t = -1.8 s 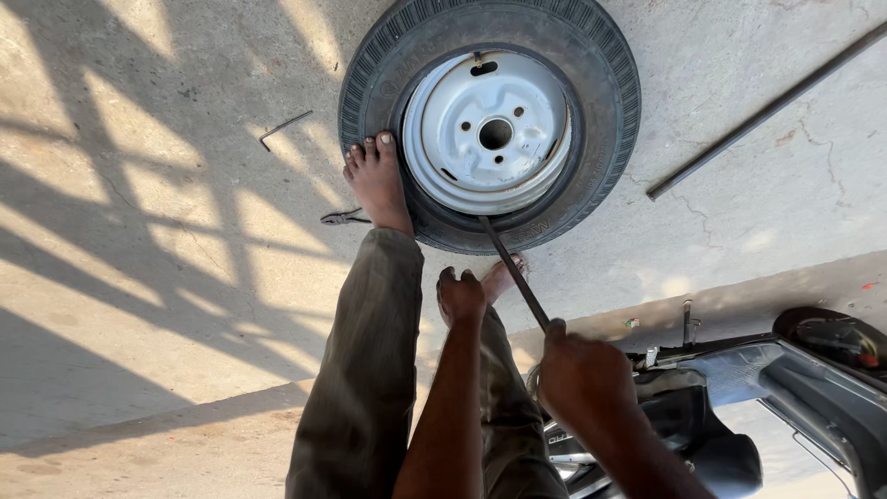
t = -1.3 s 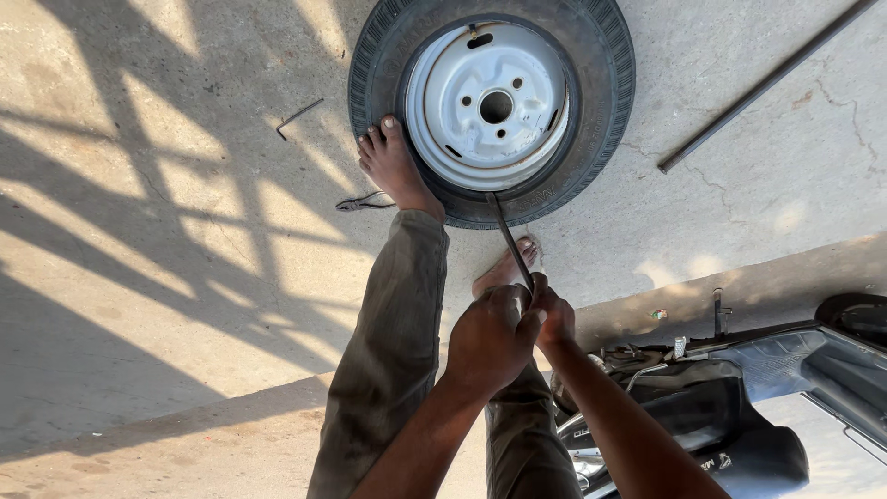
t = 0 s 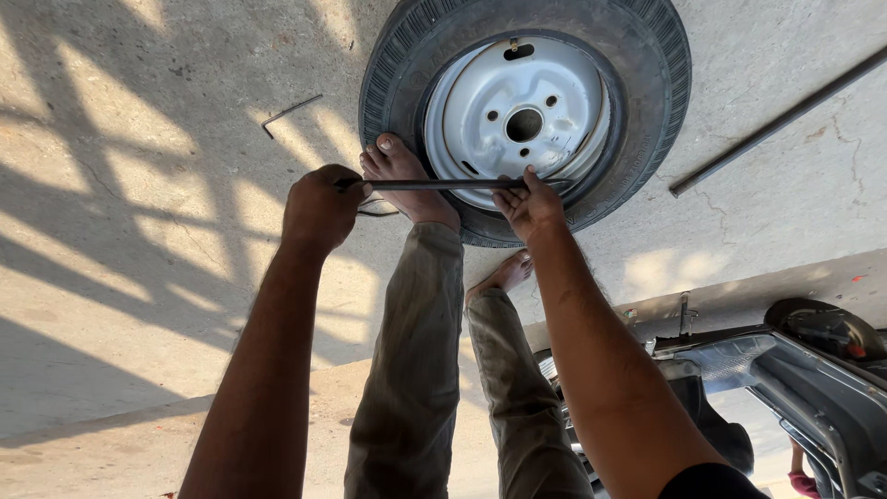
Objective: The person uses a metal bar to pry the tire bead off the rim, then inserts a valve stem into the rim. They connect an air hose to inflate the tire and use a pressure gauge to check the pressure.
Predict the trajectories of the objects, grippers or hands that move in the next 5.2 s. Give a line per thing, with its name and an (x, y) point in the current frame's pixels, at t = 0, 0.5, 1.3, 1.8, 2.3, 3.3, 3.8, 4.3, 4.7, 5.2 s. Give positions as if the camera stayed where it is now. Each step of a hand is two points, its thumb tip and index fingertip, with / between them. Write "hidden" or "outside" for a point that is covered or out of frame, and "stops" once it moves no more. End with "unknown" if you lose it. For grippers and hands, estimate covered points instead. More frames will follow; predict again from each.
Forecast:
metal tire lever with hooked end: (450, 184) (509, 252) (662, 246) (626, 319) (503, 259) (511, 205) (741, 200) (643, 169) (545, 189) (531, 154)
left hand: (369, 185)/(358, 186) (481, 297)/(461, 306) (678, 329)/(652, 333) (724, 427)/(665, 389) (463, 317)/(459, 319) (445, 253)/(432, 257) (823, 352)/(782, 328) (582, 197)/(577, 196) (537, 149)/(530, 152) (522, 113)/(520, 121)
right hand: (531, 167)/(515, 176) (535, 215)/(525, 227) (666, 250)/(683, 257) (620, 312)/(614, 335) (569, 180)/(554, 191) (544, 170)/(534, 181) (772, 236)/(779, 242) (690, 211)/(703, 221) (598, 259)/(605, 287) (579, 214)/(590, 233)

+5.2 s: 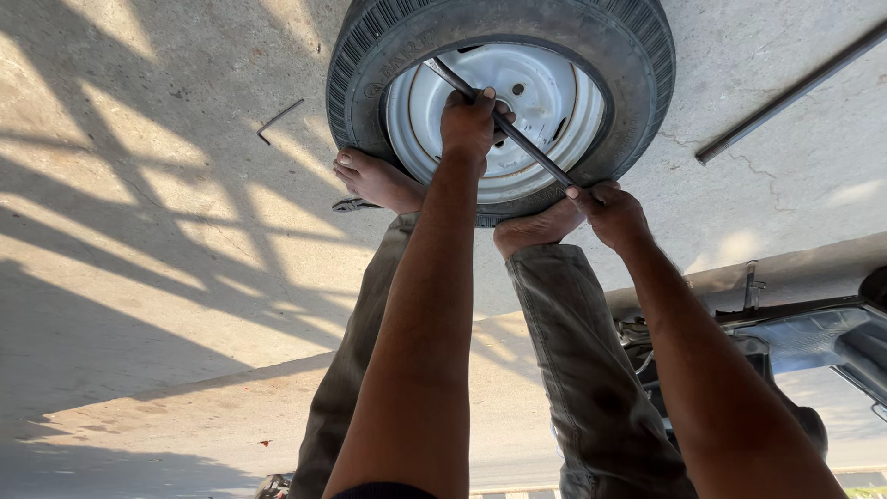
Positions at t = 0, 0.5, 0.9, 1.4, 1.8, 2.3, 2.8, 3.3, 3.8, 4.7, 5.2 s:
metal tire lever with hooked end: (510, 132) (371, 189) (399, 171) (422, 157) (445, 168) (450, 151) (488, 196) (739, 247) (845, 73) outside (863, 31)
left hand: (490, 91)/(492, 98) (422, 176)/(355, 117) outside (386, 123)/(411, 143) (327, 222)/(338, 215) (356, 189)/(356, 200) (414, 264)/(425, 273) outside/(877, 377) (612, 350)/(591, 327) (622, 320)/(597, 308) (584, 316)/(573, 303)
right hand: (568, 192)/(587, 209) (372, 191)/(351, 178) outside (549, 153)/(528, 152) (508, 114)/(503, 132) (516, 96)/(513, 110) (467, 191)/(464, 194) (726, 286)/(729, 285) outside outside (828, 88)/(803, 25)

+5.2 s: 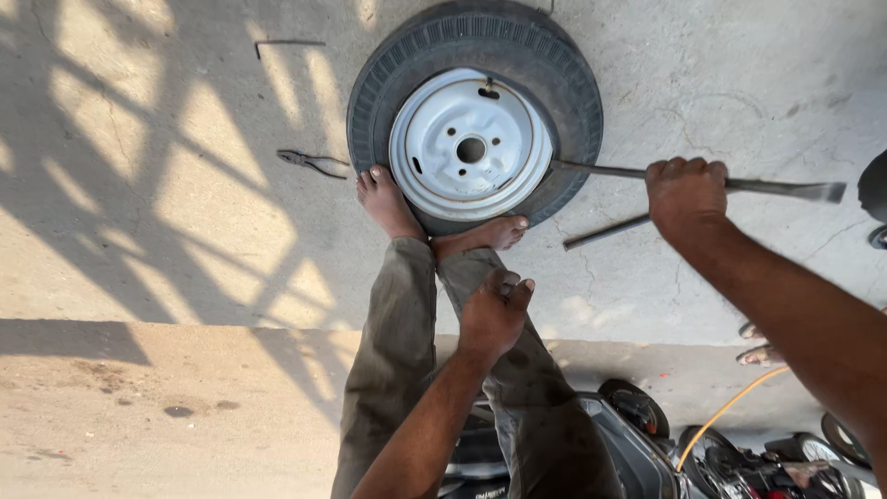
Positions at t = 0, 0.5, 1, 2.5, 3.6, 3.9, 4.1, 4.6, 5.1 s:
metal tire lever with hooked end: (693, 179) (528, 172) (429, 195) (690, 167) (728, 5) outside (574, 144) (488, 153) (458, 78)
left hand: (530, 284)/(512, 282) (531, 291)/(494, 274) (367, 248)/(356, 263) (812, 233)/(794, 242) (567, 270)/(547, 268) (541, 269)/(530, 275) (534, 254)/(525, 260) (471, 251)/(465, 258) (463, 266)/(468, 262)
right hand: (674, 200)/(670, 166) (529, 185)/(544, 191) (480, 137)/(468, 148) (703, 195)/(716, 198) outside (669, 6)/outside (587, 202)/(598, 200) (504, 219)/(514, 192) (463, 96)/(478, 64)

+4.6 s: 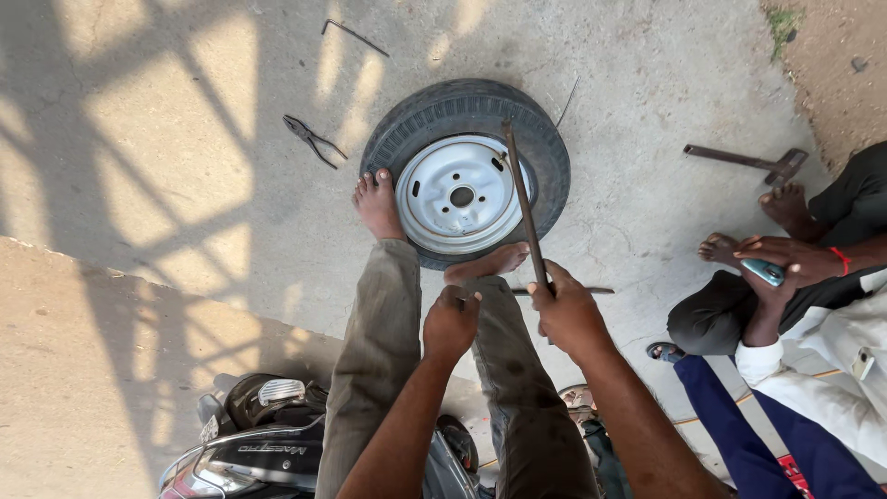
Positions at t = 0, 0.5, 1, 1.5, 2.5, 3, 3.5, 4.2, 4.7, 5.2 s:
metal tire lever with hooked end: (531, 236) (580, 189) (602, 131) (598, 176) (602, 199) (583, 211) (572, 257) (626, 268) (731, 241) (530, 219)
left hand: (475, 294)/(462, 296) (500, 309)/(491, 305) (516, 286)/(514, 283) (535, 331)/(522, 328) (571, 333)/(553, 335) (523, 379)/(506, 373) (516, 385)/(507, 387) (519, 394)/(503, 391) (469, 406)/(457, 400) (422, 344)/(411, 333)
right hand: (530, 285)/(534, 267) (570, 213)/(577, 195) (593, 164)/(595, 150) (604, 201)/(610, 186) (622, 212)/(626, 201) (593, 239)/(600, 223) (613, 286)/(630, 276) (654, 302)/(663, 319) (729, 286)/(693, 274) (550, 243)/(533, 255)

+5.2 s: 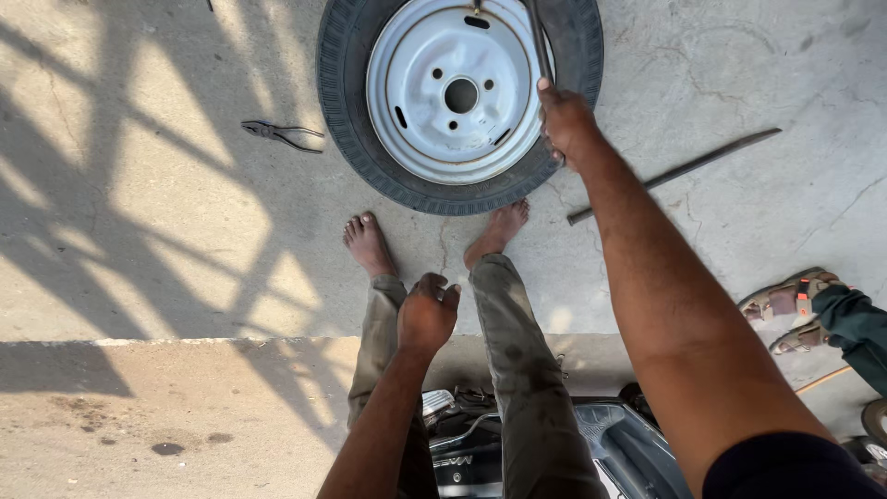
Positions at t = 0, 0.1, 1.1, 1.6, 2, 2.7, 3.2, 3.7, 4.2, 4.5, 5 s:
metal tire lever with hooked end: (545, 69) (564, 73) (623, 132) stops
black tire on white rim: (460, 96) (460, 96) (466, 71) (476, 117) (506, 102) stops
thin L-shaped metal key: outside outside outside outside outside outside outside outside (476, 58) (485, 76) (488, 78)
left hand: (458, 289)/(443, 283) (451, 266)/(436, 258) (404, 123)/(313, 109) (426, 78)/outside outside (457, 39)/(388, 2) outside/(265, 2) outside/(294, 20) (478, 79)/(478, 62) (481, 111)/(484, 95) (483, 107)/(482, 94)
right hand: (566, 70)/(557, 106) (563, 87)/(557, 123) (441, 145)/(460, 91) (424, 120)/(435, 119) (508, 77)/(500, 85) outside outside (394, 61)/(396, 60) (501, 115)/(501, 113) (512, 132)/(513, 123) (487, 162)/(489, 162)

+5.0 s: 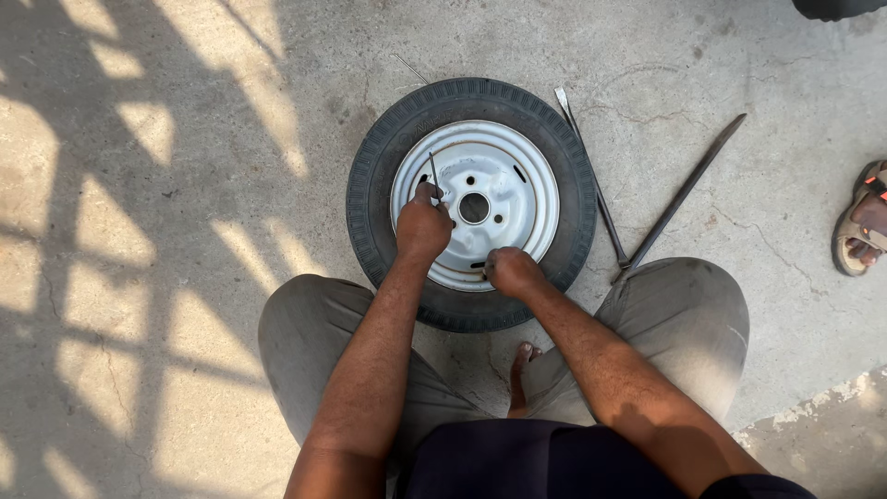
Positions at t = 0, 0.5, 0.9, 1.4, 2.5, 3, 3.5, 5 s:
thin L-shaped metal key: (435, 180) (456, 188) (488, 220) (494, 246) (484, 247) (486, 247) (491, 247) (485, 253)
left hand: (444, 203)/(438, 195) (465, 210)/(461, 214) (496, 248)/(490, 250) (471, 275)/(478, 272) (484, 275)/(481, 268) stops
right hand: (487, 266)/(491, 266) (486, 271)/(493, 271) (487, 231)/(485, 230) (495, 250)/(496, 245) (482, 258)/(489, 256) stops

